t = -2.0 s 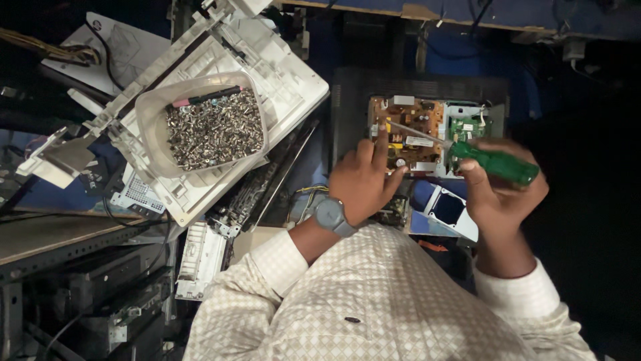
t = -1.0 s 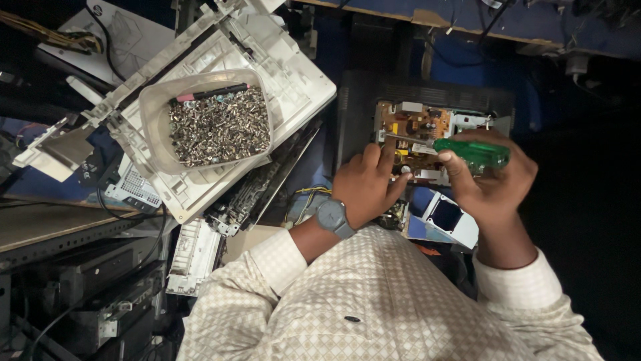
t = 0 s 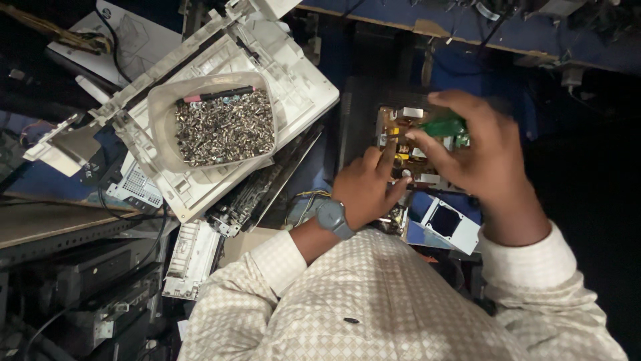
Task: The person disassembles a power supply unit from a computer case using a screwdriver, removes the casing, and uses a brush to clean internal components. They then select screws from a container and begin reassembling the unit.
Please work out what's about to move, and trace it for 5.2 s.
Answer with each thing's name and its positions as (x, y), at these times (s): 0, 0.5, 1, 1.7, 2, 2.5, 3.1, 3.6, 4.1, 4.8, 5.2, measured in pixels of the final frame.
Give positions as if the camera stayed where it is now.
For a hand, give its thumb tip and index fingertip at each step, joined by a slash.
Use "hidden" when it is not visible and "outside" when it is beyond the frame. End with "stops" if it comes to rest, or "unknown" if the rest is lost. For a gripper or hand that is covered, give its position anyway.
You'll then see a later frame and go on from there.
green-handled screwdriver: (434, 129) (440, 129) (445, 124) (455, 113) (455, 111) (430, 103) (436, 92) (466, 99) (470, 100) (462, 98) (462, 95)
left hand: (407, 182)/(393, 140) (407, 181)/(394, 138) (401, 177)/(396, 142) (385, 137)/(385, 130) (382, 135)/(386, 128) (394, 134)/(398, 116) (397, 115)/(403, 107) (385, 126)/(393, 120) (389, 126)/(394, 121) stops
right hand: (409, 137)/(436, 97) (412, 131)/(449, 125) (418, 115)/(455, 123) (429, 97)/(467, 114) (429, 101)/(467, 110) (401, 101)/(454, 111) (419, 95)/(438, 72) (503, 72)/(506, 67) (514, 68)/(508, 70) (489, 72)/(495, 71) (486, 66)/(494, 69)

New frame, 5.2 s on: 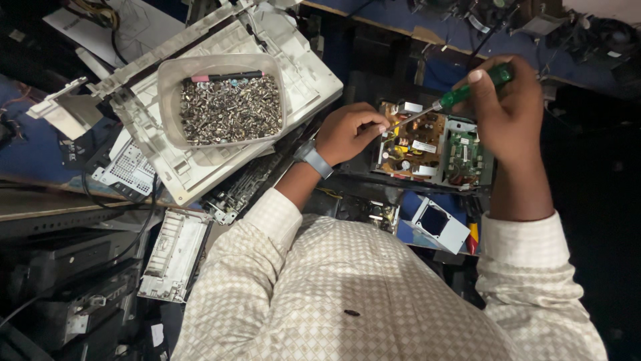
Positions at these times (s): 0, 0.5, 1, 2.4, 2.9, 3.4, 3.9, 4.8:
green-handled screwdriver: (452, 98) (449, 108) (426, 104) (418, 103) (417, 97) (413, 103) (363, 111) (333, 126)
left hand: (383, 128)/(386, 124) (380, 124)/(387, 119) (403, 123)/(407, 104) (409, 129)/(414, 103) (404, 127)/(408, 103) (403, 123)/(412, 86) (373, 123)/(373, 101) (346, 136)/(342, 114)
right hand: (475, 72)/(480, 75) (423, 102)/(446, 96) (412, 103)/(423, 81) (403, 95)/(445, 108) (394, 104)/(433, 105) (400, 108)/(431, 83) (387, 144)/(383, 127) (381, 140)/(384, 135)

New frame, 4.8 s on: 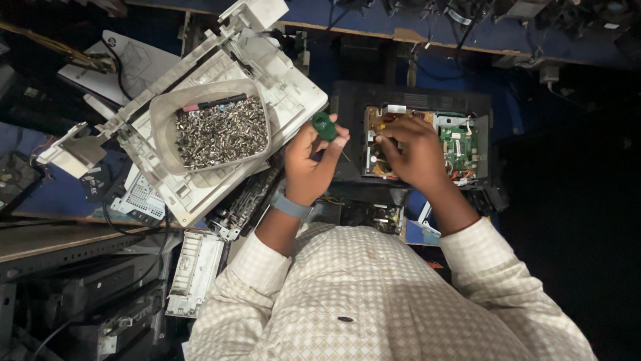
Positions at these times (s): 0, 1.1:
green-handled screwdriver: (327, 131) (354, 138)
left hand: (342, 140)/(335, 118) (372, 148)/(362, 109)
right hand: (379, 139)/(382, 134) (376, 154)/(379, 136)

